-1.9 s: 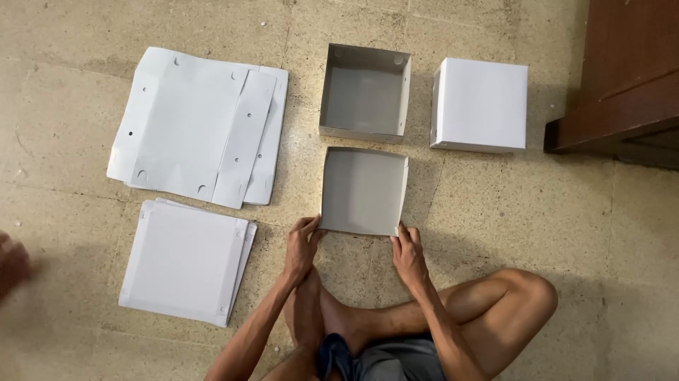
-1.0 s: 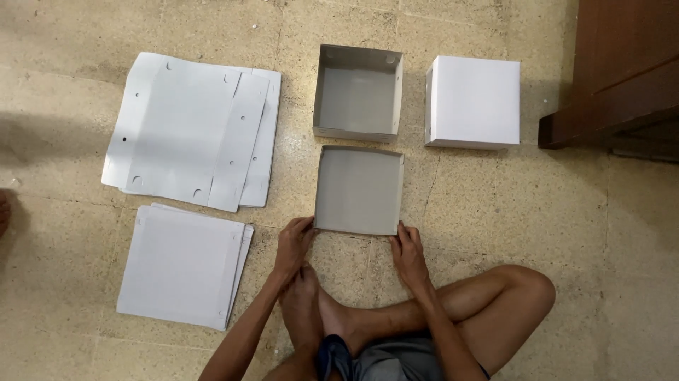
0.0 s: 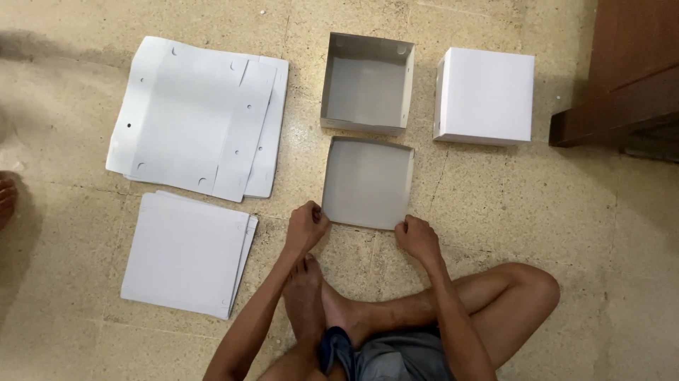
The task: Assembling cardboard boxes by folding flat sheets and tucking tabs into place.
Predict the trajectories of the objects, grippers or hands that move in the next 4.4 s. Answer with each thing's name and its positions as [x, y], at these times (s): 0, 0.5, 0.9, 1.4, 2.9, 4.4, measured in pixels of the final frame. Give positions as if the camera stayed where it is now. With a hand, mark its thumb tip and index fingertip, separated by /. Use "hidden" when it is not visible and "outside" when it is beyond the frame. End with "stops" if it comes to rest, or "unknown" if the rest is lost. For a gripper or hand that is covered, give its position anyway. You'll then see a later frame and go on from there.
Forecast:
left hand: [325, 217]/[320, 217] [323, 217]/[318, 218] [323, 217]/[318, 217] [321, 219]/[314, 224] [328, 223]/[313, 233] [323, 226]/[321, 214]

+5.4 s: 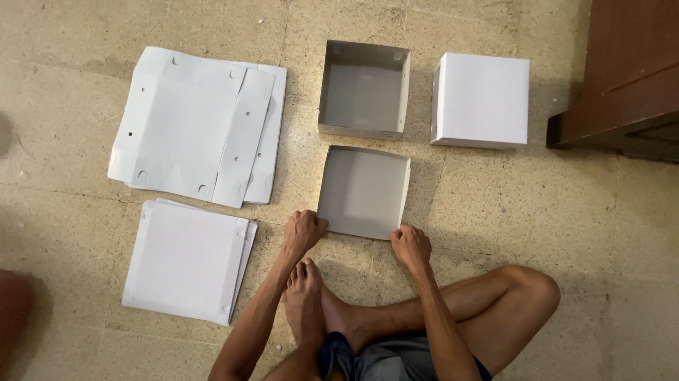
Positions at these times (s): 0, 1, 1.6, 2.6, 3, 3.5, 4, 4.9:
white cardboard box lid with grey inside: [363, 193] [361, 214] [372, 211] [415, 238] [393, 219] [363, 173] [361, 175] [360, 179]
deep cardboard box base with grey inside: [364, 90] [364, 90] [364, 90] [364, 187] [348, 199] [348, 199] [348, 199] hidden
left hand: [320, 223]/[313, 233] [354, 246]/[359, 218] [396, 267]/[410, 263] [364, 226]/[370, 219] [343, 218]/[344, 213] [325, 180]/[317, 176] [327, 192]/[314, 179] [326, 196]/[318, 185]
right hand: [397, 233]/[401, 244] [381, 294]/[389, 278] [430, 215]/[404, 210] [465, 243]/[450, 229] [440, 210]/[442, 194] [402, 154]/[408, 147] [406, 172]/[408, 170] [394, 209]/[405, 195]

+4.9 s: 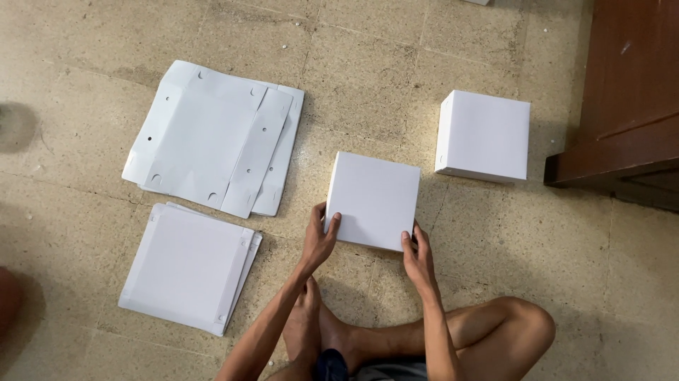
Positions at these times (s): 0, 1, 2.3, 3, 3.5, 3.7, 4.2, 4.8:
white cardboard box lid with grey inside: [372, 201] [370, 189] [380, 202] [538, 130] [557, 103] [551, 100] [548, 106] [525, 114]
deep cardboard box base with grey inside: hidden hidden [377, 213] [519, 151] [532, 128] [524, 124] [516, 125] [496, 131]
left hand: [340, 215]/[332, 204] [345, 142]/[347, 149] [333, 225]/[327, 219] [465, 152]/[435, 141] [475, 127]/[444, 122] [469, 128]/[440, 123] [459, 128]/[431, 122] [444, 130]/[417, 127]
right hand: [403, 230]/[412, 219] [414, 155]/[407, 169] [406, 244]/[407, 233] [549, 168]/[540, 164] [555, 140]/[543, 140] [546, 139]/[535, 140] [535, 143]/[523, 143] [524, 152]/[514, 149]

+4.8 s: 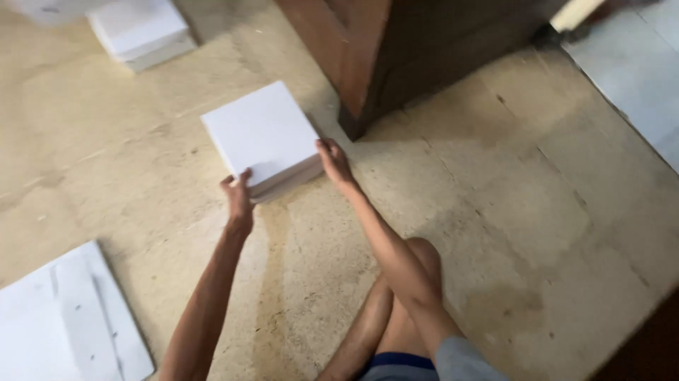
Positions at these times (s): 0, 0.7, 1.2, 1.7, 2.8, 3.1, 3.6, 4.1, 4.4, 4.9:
deep cardboard box base with grey inside: [272, 151] [299, 129] stops
white and grey die-cut cardboard sheet: [45, 333] [45, 333] [45, 333] [45, 333] [30, 342] [28, 341] [13, 354] outside outside outside
left hand: [249, 169]/[234, 178] [168, 360]/[165, 353] outside outside [133, 351]/[89, 351] [127, 339]/[88, 343] [83, 352]/[96, 352] outside outside outside
right hand: [317, 142]/[317, 140] [255, 191]/[265, 174] outside unknown

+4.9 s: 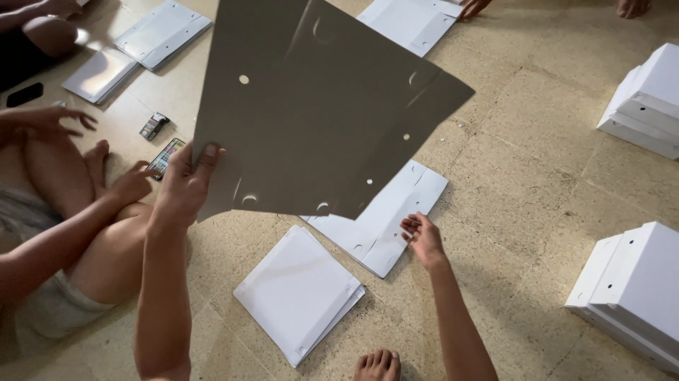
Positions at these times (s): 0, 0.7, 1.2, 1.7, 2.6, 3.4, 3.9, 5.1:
white and grey die-cut cardboard sheet: [316, 111] [455, 267] [465, 307] [474, 310] [486, 297] [489, 303] stops
left hand: [216, 147]/[224, 159] [428, 213]/[427, 208] [480, 329]/[487, 303] outside/[494, 378] [515, 354]/[492, 352] [514, 363]/[503, 358] [513, 363]/[510, 367] [524, 372]/[527, 362]
right hand: [420, 213]/[412, 216] [528, 311]/[531, 298] [523, 352]/[516, 356] [528, 364]/[520, 372] [523, 372]/[515, 376] [520, 370]/[510, 377] [518, 369]/[508, 377] [508, 371]/[507, 378]

